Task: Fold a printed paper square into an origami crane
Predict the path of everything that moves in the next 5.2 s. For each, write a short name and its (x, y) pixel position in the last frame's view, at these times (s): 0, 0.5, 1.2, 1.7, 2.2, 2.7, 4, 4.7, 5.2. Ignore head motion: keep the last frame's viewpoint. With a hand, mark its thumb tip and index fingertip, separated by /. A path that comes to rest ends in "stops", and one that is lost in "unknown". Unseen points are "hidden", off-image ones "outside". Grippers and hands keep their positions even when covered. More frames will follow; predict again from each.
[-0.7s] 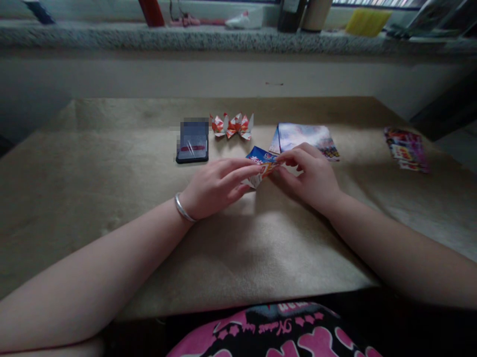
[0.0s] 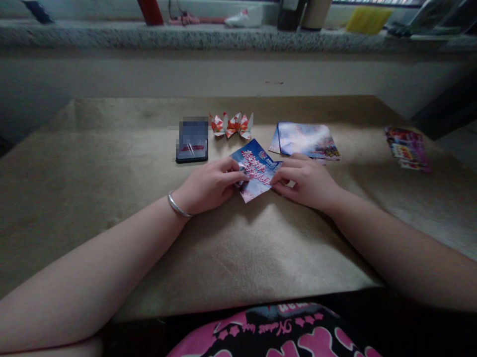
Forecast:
printed paper square, blue and red-orange sides: (254, 170) (251, 172) (248, 169) (249, 169) (250, 170) (252, 168) (251, 178) (254, 180) (253, 182)
left hand: (235, 184)/(248, 180) (247, 194)/(247, 191) (249, 197)/(255, 188) (246, 192)/(257, 189) (250, 197)/(258, 188) (252, 200)/(261, 188) (254, 218)/(261, 158) (254, 204)/(265, 158) (247, 197)/(259, 151)
right hand: (274, 184)/(274, 187) (274, 184)/(273, 186) (271, 174)/(270, 174) (276, 166)/(276, 167) (273, 167)/(279, 167) (268, 170)/(280, 161) (265, 183)/(270, 181) (268, 176)/(272, 174) (265, 177)/(270, 175)

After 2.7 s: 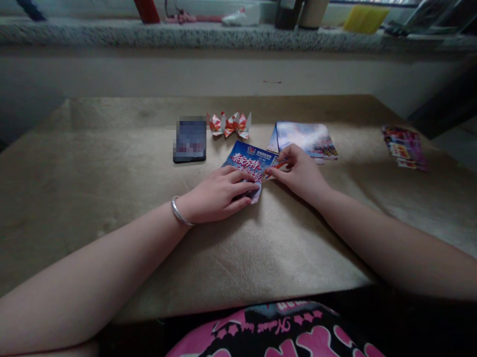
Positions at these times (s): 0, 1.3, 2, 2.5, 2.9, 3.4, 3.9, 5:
printed paper square, blue and red-orange sides: (250, 169) (250, 179) (253, 181) (252, 183) (251, 183) (249, 176) (249, 170) (252, 163)
left hand: (251, 201)/(260, 189) (253, 219)/(260, 160) (253, 206)/(263, 159) (245, 198)/(258, 152) (255, 193)/(261, 147) (255, 188)/(255, 157) (249, 178)/(256, 167) (253, 178)/(252, 179)
right hand: (267, 171)/(279, 162) (264, 184)/(269, 182) (267, 176)/(271, 175) (264, 178)/(269, 176) (263, 183)/(263, 183) (260, 183)/(260, 180) (267, 177)/(263, 175) (265, 180)/(264, 177)

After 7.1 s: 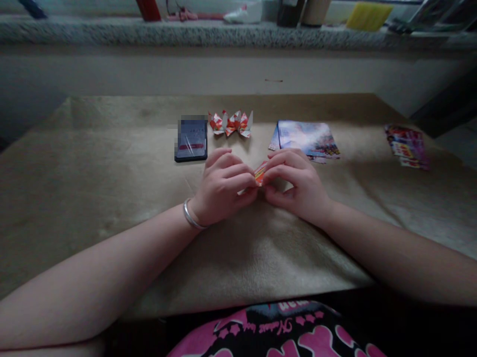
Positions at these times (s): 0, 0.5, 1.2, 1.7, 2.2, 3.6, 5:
printed paper square, blue and red-orange sides: (259, 175) (260, 174) (262, 168) (261, 164) (261, 171) (261, 177) (252, 172)
left hand: (258, 185)/(253, 190) (258, 184)/(252, 189) (250, 178)/(249, 173) (242, 176)/(251, 182) (251, 189)/(261, 189) (246, 188)/(251, 189) (254, 202)/(263, 195)
right hand: (267, 185)/(264, 188) (273, 181)/(270, 182) (280, 174)/(278, 176) (274, 177)/(273, 180) (272, 178)/(267, 170) (278, 188)/(273, 182) (274, 174)/(273, 174)

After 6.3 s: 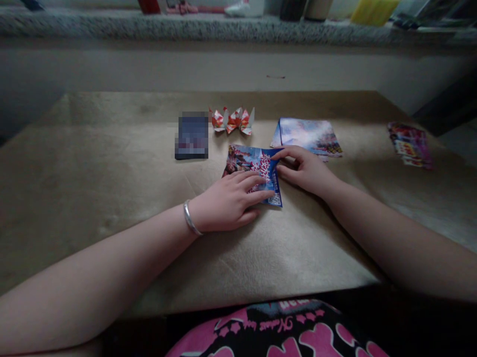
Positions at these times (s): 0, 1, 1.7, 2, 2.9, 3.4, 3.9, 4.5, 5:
printed paper square, blue and red-orange sides: (253, 173) (255, 171) (258, 173) (259, 178) (257, 182) (255, 172) (257, 179) (264, 159) (264, 160)
left hand: (258, 213)/(274, 195) (259, 212)/(279, 201) (259, 206)/(268, 182) (257, 201)/(267, 157) (257, 193)/(266, 156) (256, 179)/(257, 163) (264, 182)/(263, 170) (260, 176)/(258, 165) (263, 180)/(259, 165)
right hand: (276, 168)/(271, 163) (276, 163)/(275, 164) (274, 161)/(278, 153) (273, 168)/(278, 154) (272, 181)/(271, 181) (272, 184)/(266, 172) (270, 182)/(266, 178) (279, 170)/(273, 168) (281, 170)/(275, 170)

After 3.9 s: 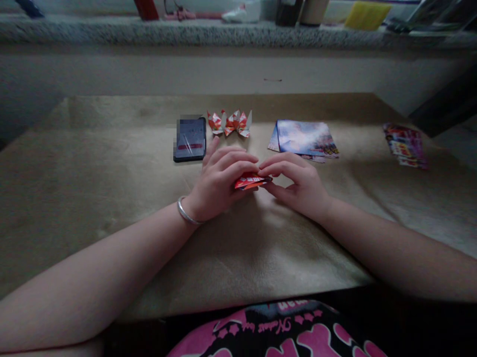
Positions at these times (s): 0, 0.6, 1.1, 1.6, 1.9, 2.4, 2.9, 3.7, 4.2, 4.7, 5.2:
printed paper square, blue and red-orange sides: (251, 181) (258, 162) stops
left hand: (259, 184)/(258, 172) (255, 178)/(252, 167) (257, 182)/(253, 168) (258, 182)/(254, 168) (255, 176)/(254, 170) (256, 180)/(258, 174) (252, 177)/(253, 175) (252, 176)/(250, 173) (249, 175)/(251, 173) (252, 177)/(252, 175) (249, 174)/(248, 175)
right hand: (264, 184)/(260, 181) (273, 172)/(266, 171) (274, 173)/(269, 173) (272, 177)/(264, 177) (265, 182)/(262, 173) (267, 177)/(263, 177) (266, 180)/(264, 177) (270, 174)/(267, 176) (269, 174)/(267, 175) (267, 175)/(266, 175) (271, 177)/(270, 178)

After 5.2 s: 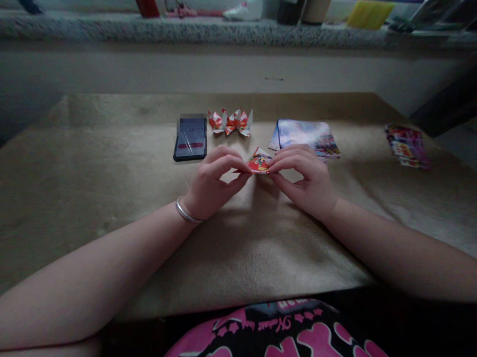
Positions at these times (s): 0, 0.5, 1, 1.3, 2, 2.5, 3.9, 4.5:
printed paper square, blue and red-orange sides: (259, 163) (259, 163) (258, 163) (260, 161) (259, 166) (261, 165) (256, 159) (248, 154)
left hand: (249, 173)/(248, 174) (252, 174)/(249, 175) (257, 176)/(250, 178) (258, 178)/(256, 172) (258, 179)/(254, 180) (263, 182)/(255, 182) (247, 171)/(245, 170) (239, 162)/(239, 166)

